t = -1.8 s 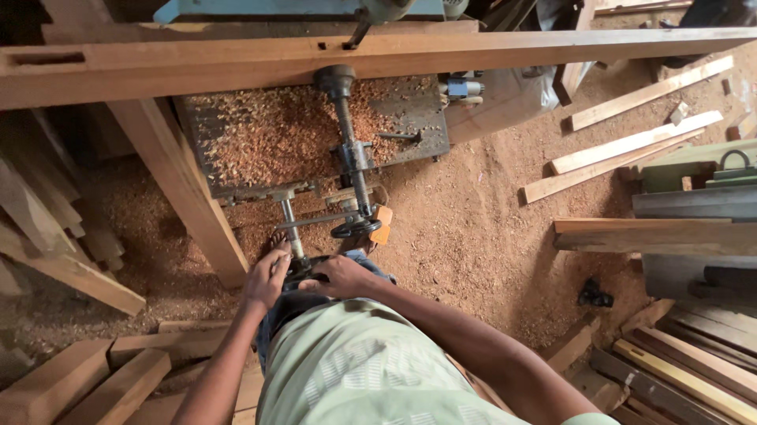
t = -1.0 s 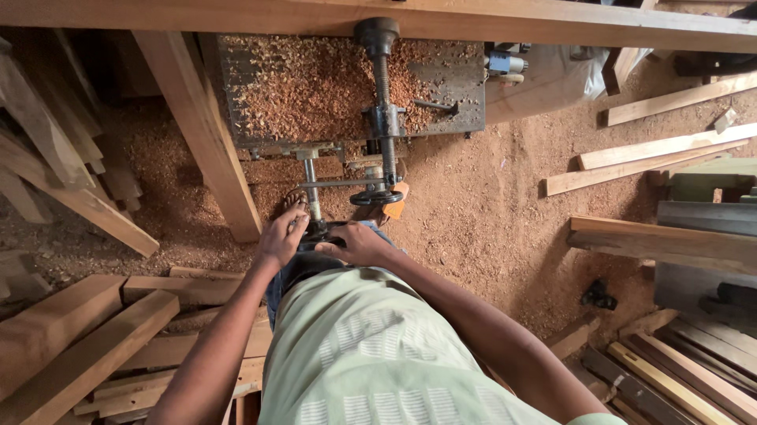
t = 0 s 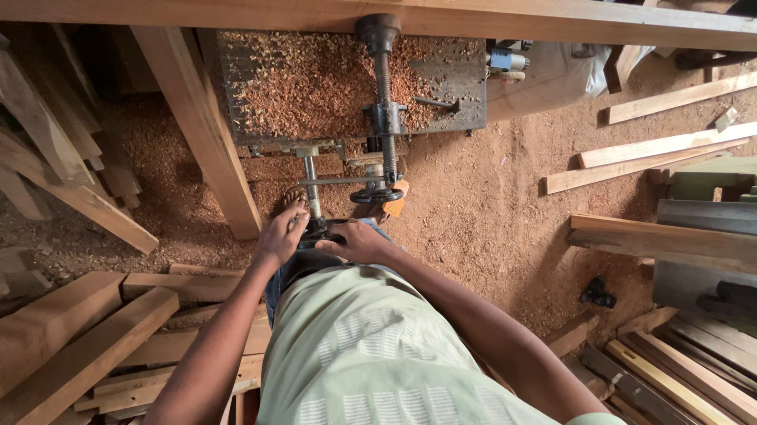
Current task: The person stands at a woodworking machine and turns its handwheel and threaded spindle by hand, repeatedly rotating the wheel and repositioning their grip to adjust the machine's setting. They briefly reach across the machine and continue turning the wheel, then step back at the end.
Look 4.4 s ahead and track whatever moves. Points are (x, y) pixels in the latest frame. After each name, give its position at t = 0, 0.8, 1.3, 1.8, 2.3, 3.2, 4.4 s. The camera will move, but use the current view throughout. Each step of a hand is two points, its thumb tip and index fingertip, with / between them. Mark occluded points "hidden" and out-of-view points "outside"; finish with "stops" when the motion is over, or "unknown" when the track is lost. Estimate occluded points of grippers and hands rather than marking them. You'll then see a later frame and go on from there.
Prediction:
left hand: (307, 212)/(307, 214) (308, 214)/(306, 213) (299, 199)/(306, 201) (294, 201)/(297, 212) (294, 205)/(297, 209) (296, 203)/(299, 208) (303, 212)/(297, 214)
right hand: (318, 247)/(337, 244) (315, 248)/(328, 214) (296, 249)/(314, 235) (292, 247)/(313, 233) (298, 248)/(314, 225) (298, 248)/(317, 228) (316, 248)/(322, 230)

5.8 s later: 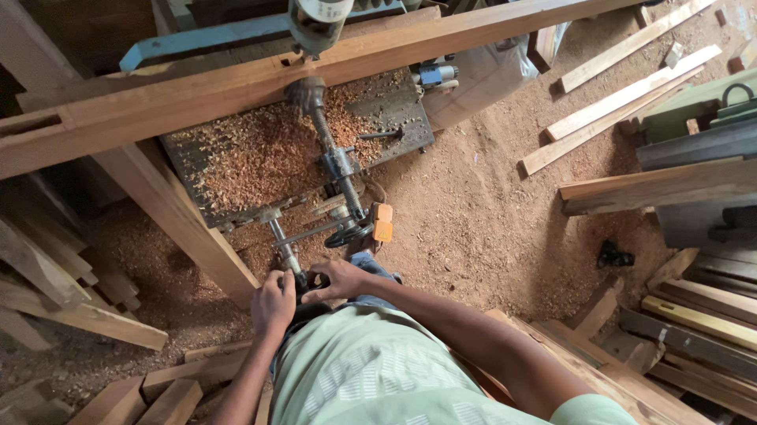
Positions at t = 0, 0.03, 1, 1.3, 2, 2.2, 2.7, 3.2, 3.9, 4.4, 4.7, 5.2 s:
black machine handwheel: (306, 286) (306, 286) (306, 282) (292, 287) (288, 286) (287, 287) (287, 289) (291, 287) stops
left hand: (290, 271)/(286, 275) (290, 271)/(286, 276) (290, 272)/(287, 273) (272, 271)/(278, 266) (267, 269)/(272, 267) (266, 270)/(271, 269) (267, 273)/(272, 269) (270, 274)/(274, 270) (272, 273)/(275, 273) stops
right hand: (309, 304)/(316, 282) (309, 304)/(316, 282) (308, 302)/(314, 282) (287, 314)/(306, 284) (278, 317)/(301, 281) (277, 317)/(299, 276) (282, 316)/(308, 258) (285, 315)/(307, 275) (288, 313)/(308, 276) (297, 314)/(302, 277) (296, 314)/(307, 284) (295, 313)/(304, 276)

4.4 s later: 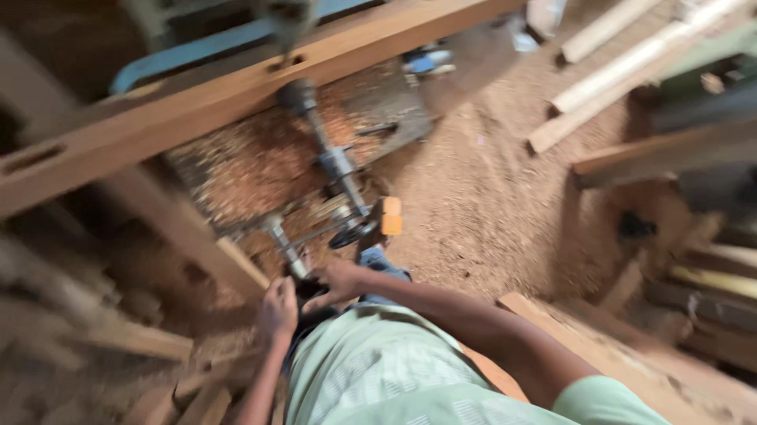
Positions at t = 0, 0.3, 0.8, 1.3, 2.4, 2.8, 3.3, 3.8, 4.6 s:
left hand: (287, 280)/(287, 283) (283, 278)/(285, 279) (285, 278)/(287, 280) (287, 276)/(289, 279) (290, 274)/(291, 280) (287, 275)/(288, 276) (278, 268)/(283, 263) stops
right hand: (311, 314)/(314, 277) (310, 314)/(319, 284) (309, 313)/(315, 276) (311, 310)/(320, 276) (313, 310)/(324, 277) (311, 311)/(312, 275) (299, 310)/(321, 260) (291, 316)/(325, 265) (294, 320)/(318, 254)

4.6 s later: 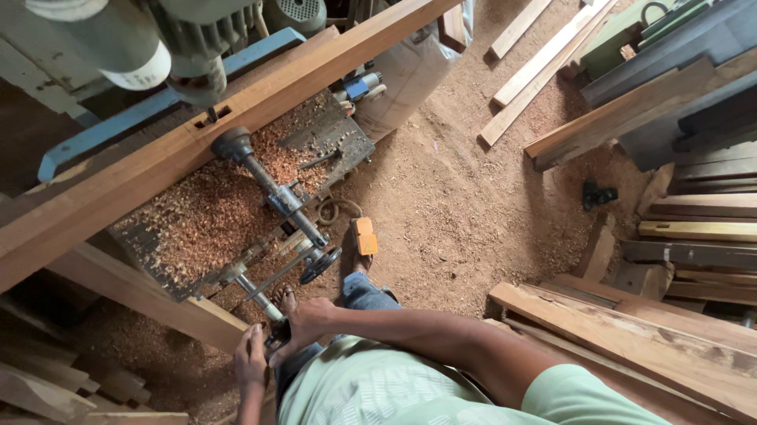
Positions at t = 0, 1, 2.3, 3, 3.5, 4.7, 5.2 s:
left hand: (255, 323)/(256, 318) (262, 322)/(268, 328) (269, 324)/(271, 329) (266, 326)/(269, 333) (266, 326)/(267, 332) (250, 328)/(256, 321) (254, 326)/(259, 321)
right hand: (278, 370)/(292, 295) (290, 357)/(309, 325) (298, 356)/(307, 319) (295, 359)/(309, 329) (293, 358)/(303, 332) (272, 372)/(301, 320) (274, 369)/(294, 298)

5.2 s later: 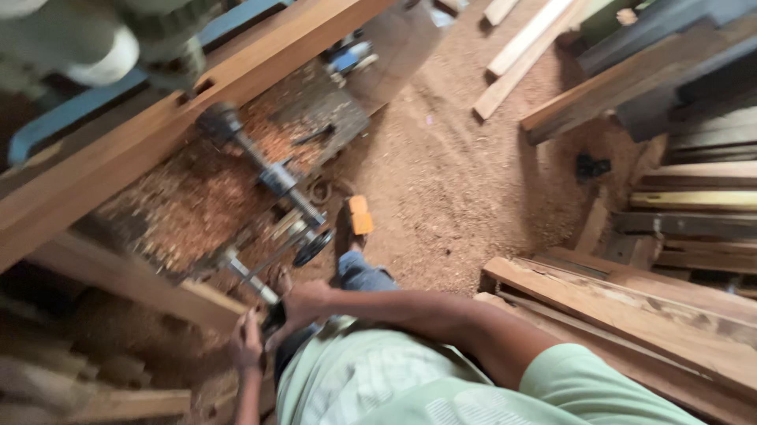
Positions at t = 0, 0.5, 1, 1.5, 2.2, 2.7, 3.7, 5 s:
right hand: (272, 350)/(289, 279) (279, 348)/(308, 309) (279, 346)/(300, 307) (279, 347)/(304, 306) (291, 336)/(298, 302) (290, 339)/(299, 303) (291, 336)/(300, 300) (274, 351)/(280, 280)

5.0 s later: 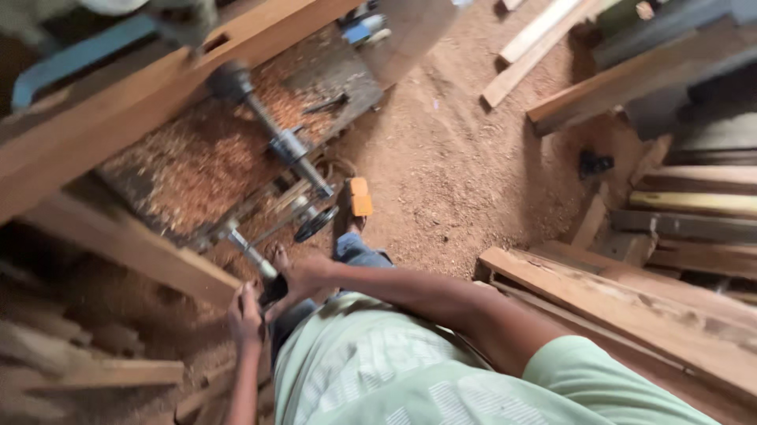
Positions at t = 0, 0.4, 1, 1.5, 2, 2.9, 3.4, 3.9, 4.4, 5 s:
black machine handwheel: (274, 290) (272, 289) (271, 285) (274, 287) (276, 286) (279, 285) (283, 283) (286, 280) stops
left hand: (246, 284)/(256, 285) (243, 282)/(249, 279) (244, 283)/(249, 277) (248, 282)/(255, 280) (248, 282)/(257, 281) (261, 279)/(263, 274) (262, 275)/(262, 277) (267, 272)/(266, 272) stops
right hand: (273, 323)/(281, 254) (271, 322)/(296, 271) (274, 320)/(285, 263) (276, 319)/(295, 279) (281, 314)/(299, 277) (281, 317)/(286, 283) (287, 311)/(291, 278) (292, 304)/(298, 273) (292, 303)/(295, 268) (292, 303)/(295, 263)

